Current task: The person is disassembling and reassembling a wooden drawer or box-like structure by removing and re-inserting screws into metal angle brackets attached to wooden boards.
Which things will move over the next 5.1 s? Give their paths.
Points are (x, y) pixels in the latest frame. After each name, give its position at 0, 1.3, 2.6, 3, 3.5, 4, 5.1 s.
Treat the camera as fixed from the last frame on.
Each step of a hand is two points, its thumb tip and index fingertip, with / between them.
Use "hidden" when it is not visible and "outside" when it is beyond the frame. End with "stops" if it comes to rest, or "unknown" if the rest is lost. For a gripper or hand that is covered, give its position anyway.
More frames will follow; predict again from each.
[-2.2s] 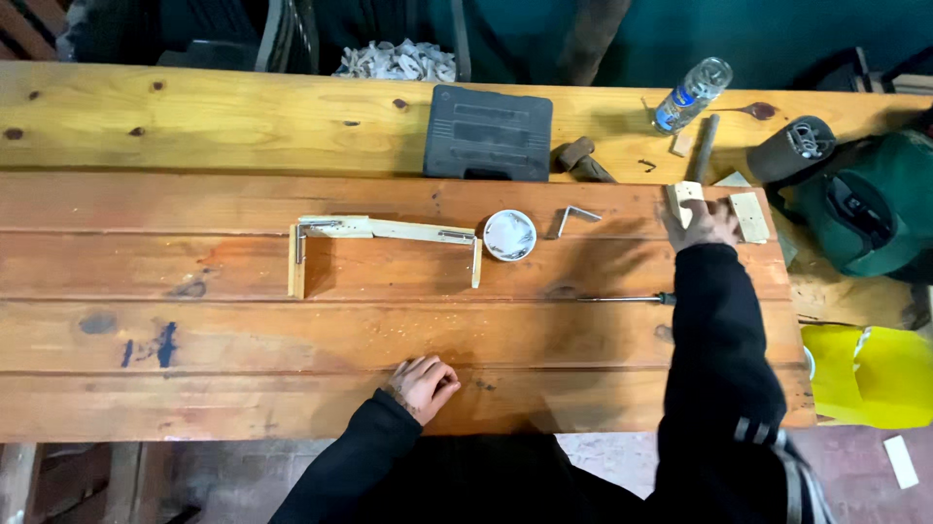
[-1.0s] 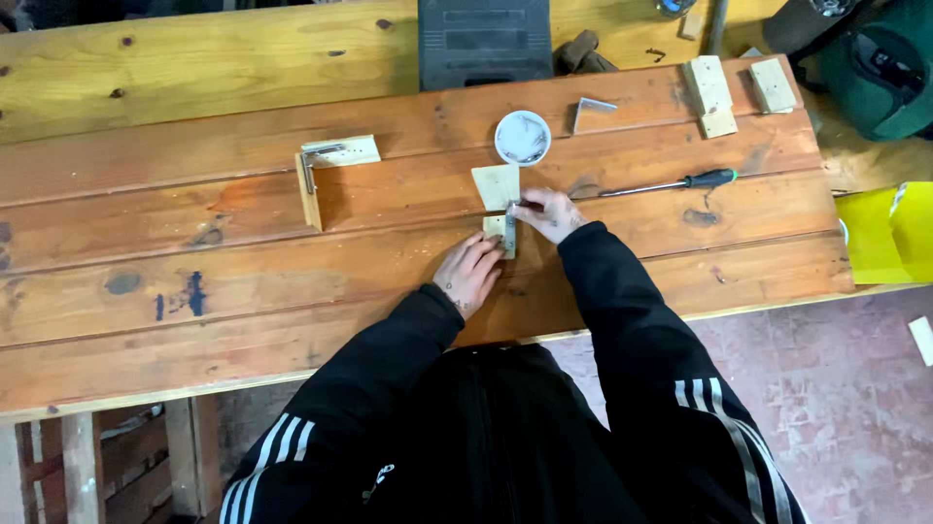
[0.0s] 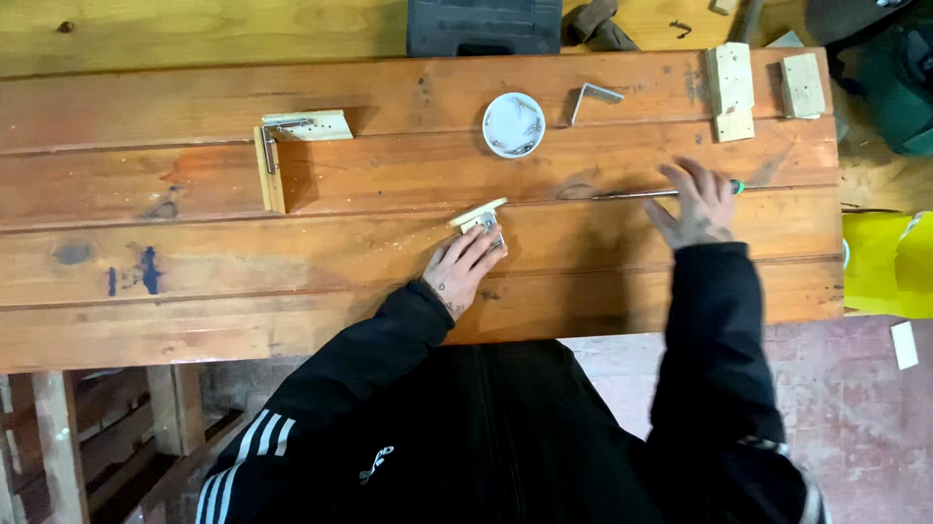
screwdriver with green and black handle: (663, 192) (564, 237) (497, 236) (482, 242) (505, 233) (526, 240) (520, 203)
long wooden board with holes: (478, 213) (473, 205) (477, 209) (479, 203) (475, 203) (458, 202) (466, 191)
left hand: (488, 264)/(505, 245) (497, 264)/(512, 240) (494, 266)/(508, 240) (496, 267)/(509, 242) (487, 255)/(504, 233) (500, 264)/(496, 229) (501, 260)/(498, 224)
right hand: (639, 199)/(649, 169) (602, 237)/(615, 234) (530, 238)/(534, 233) (523, 265)/(517, 243) (513, 240)/(519, 214) (527, 253)/(540, 232) (541, 202)/(561, 181)

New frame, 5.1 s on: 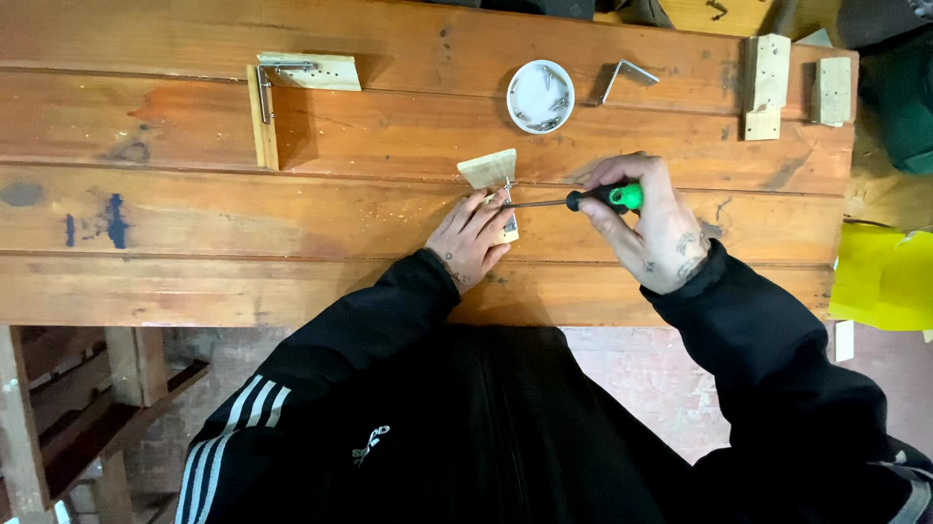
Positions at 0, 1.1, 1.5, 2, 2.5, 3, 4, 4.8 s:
screwdriver with green and black handle: (574, 201) (556, 186) (555, 193) (580, 238) (580, 235) (652, 211) (644, 207) (644, 207)
left hand: (513, 244)/(514, 206) (513, 244)/(517, 204) (511, 244)/(517, 206) (511, 245)/(520, 210) (510, 245)/(520, 212) (511, 247)/(522, 213) (514, 251)/(505, 227) (509, 249)/(506, 224)
right hand: (583, 196)/(609, 175) (579, 187)/(601, 170) (576, 188)/(613, 174) (567, 218)/(582, 189) (588, 210)/(572, 183) (645, 203)/(673, 188) (500, 209)/(518, 204) (503, 203)/(516, 197)

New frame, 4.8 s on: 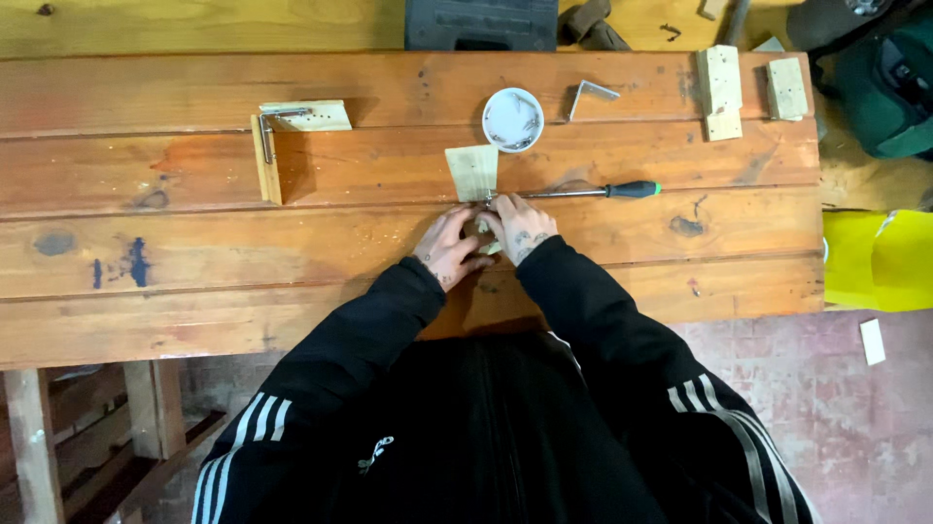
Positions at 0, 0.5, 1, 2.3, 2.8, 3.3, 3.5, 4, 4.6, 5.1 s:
screwdriver with green and black handle: (595, 191) (595, 191) (595, 191) (595, 191) (595, 191) (595, 191) (595, 191) (595, 191) (608, 186) (695, 179)
long wooden board with holes: (472, 172) (473, 172) (460, 175) (464, 179) (566, 193) (545, 272) (499, 247) (505, 252) (508, 245) (504, 244)
small wooden block with holes: (487, 237) (487, 236) (483, 238) (487, 235) (436, 215) (425, 212) stops
metal angle bracket: (490, 201) (491, 212) (490, 208) (493, 213) (508, 211) (506, 248) (480, 217) (496, 201) (505, 190) (510, 186)
left hand: (495, 259)/(489, 236) (494, 258)/(490, 232) (495, 263)/(484, 224) (492, 258)/(492, 229) (446, 244)/(443, 219) (504, 243)/(498, 235) (485, 214)/(475, 202) (490, 226)/(493, 222) (499, 220)/(511, 203) (496, 220)/(508, 200)
right hand: (484, 217)/(497, 210) (506, 228)/(508, 226) (494, 237)/(499, 232) (482, 220)/(488, 183) (514, 206)/(522, 194) (499, 248)/(502, 267) (493, 306)/(488, 297) (512, 235)/(519, 217) (615, 209)/(613, 184) (743, 198)/(756, 186)

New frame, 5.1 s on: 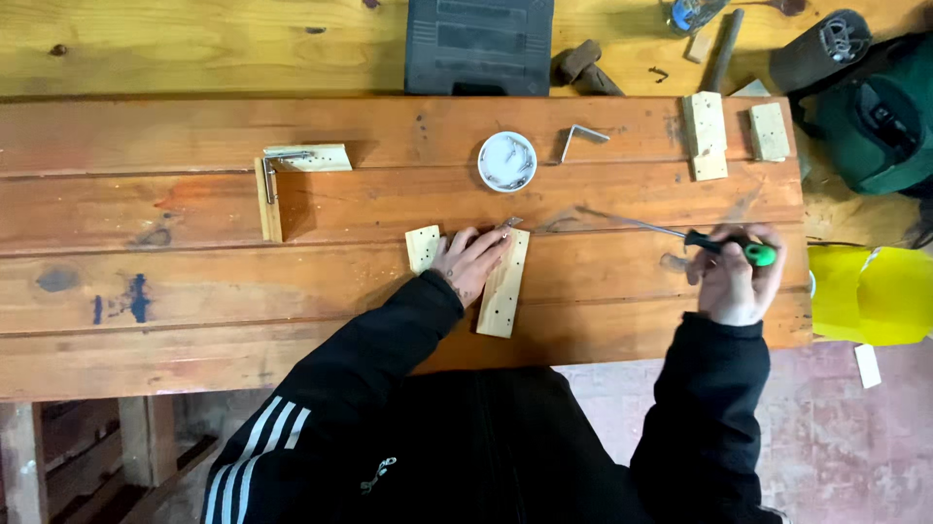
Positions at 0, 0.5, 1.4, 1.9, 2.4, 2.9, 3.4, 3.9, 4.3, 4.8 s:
screwdriver with green and black handle: (685, 236) (590, 228) (559, 212) (537, 220) (536, 222) (563, 217) (524, 207) (568, 216) (546, 236) (596, 231)
right hand: (733, 247)/(745, 236) (636, 218)/(658, 214) (602, 191)/(618, 191) (597, 210)/(587, 197) (588, 215)/(588, 211) (602, 190)/(627, 210) (585, 196)/(582, 194) (601, 188)/(615, 194) (592, 221)/(582, 211) (619, 238)/(624, 217)

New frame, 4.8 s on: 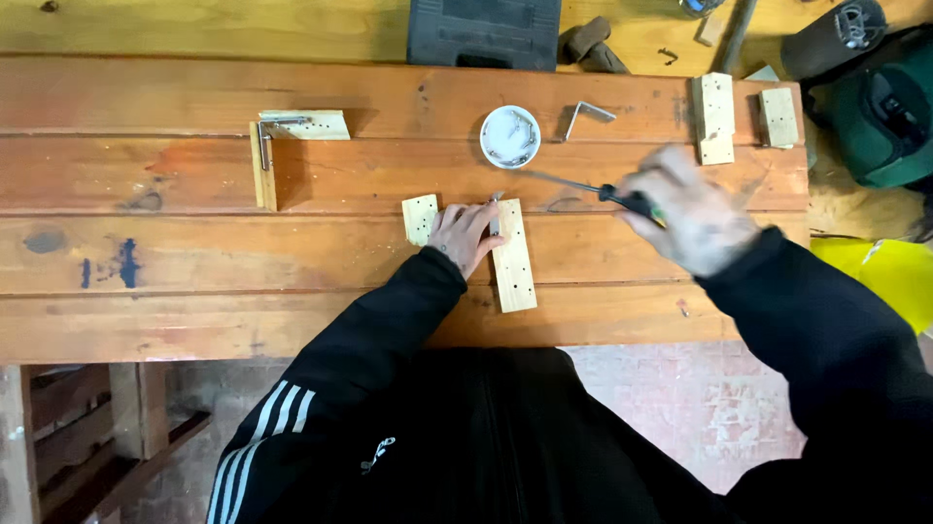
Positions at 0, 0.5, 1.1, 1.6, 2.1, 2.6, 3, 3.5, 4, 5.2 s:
screwdriver with green and black handle: (601, 191) (577, 211) (550, 213) (538, 218) (518, 207) (514, 215) (515, 210) (608, 233) (623, 208) (619, 206)
right hand: (621, 212)/(627, 190) (608, 203)/(623, 186) (566, 200)/(579, 191) (541, 205)/(553, 200) (520, 199)/(557, 193) (544, 212)/(550, 201) (539, 215)/(531, 199) (643, 240)/(623, 211) (629, 224)/(632, 204) (497, 218)/(504, 213)

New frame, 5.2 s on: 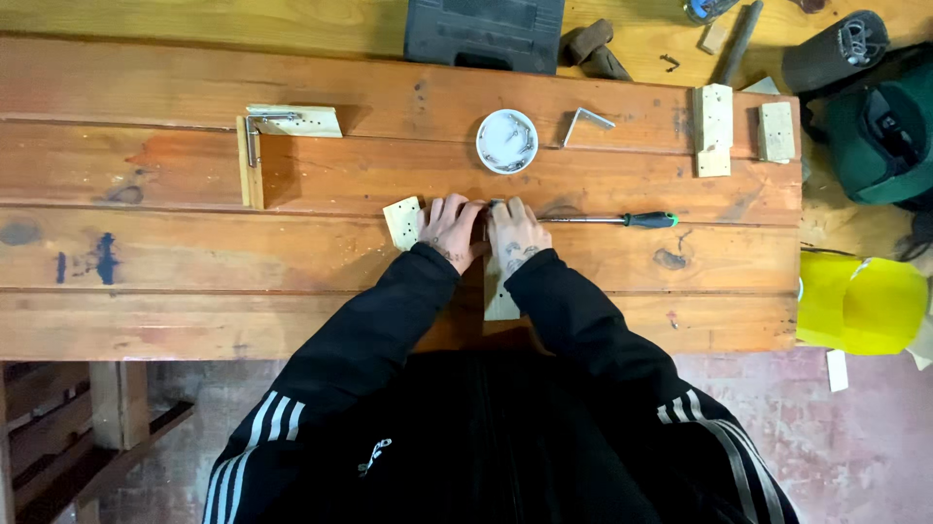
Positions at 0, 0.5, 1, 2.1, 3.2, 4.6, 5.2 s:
long wooden board with holes: (499, 272) (501, 264) (500, 265) (498, 265) (498, 265) (420, 236) (394, 223)
metal angle bracket: (493, 208) (493, 208) (508, 215) (550, 116) stops
left hand: (483, 247)/(480, 208) (489, 247)/(482, 210) (488, 250)/(478, 203) (485, 247)/(474, 207) (485, 246)/(473, 206) (341, 269)/(345, 265) (349, 279)/(349, 271)
right hand: (491, 225)/(498, 220) (538, 191)/(536, 186) (521, 199)/(523, 191) (636, 103)/(660, 94) (697, 143)/(733, 132) (423, 275)/(430, 237) (394, 253)/(412, 229)

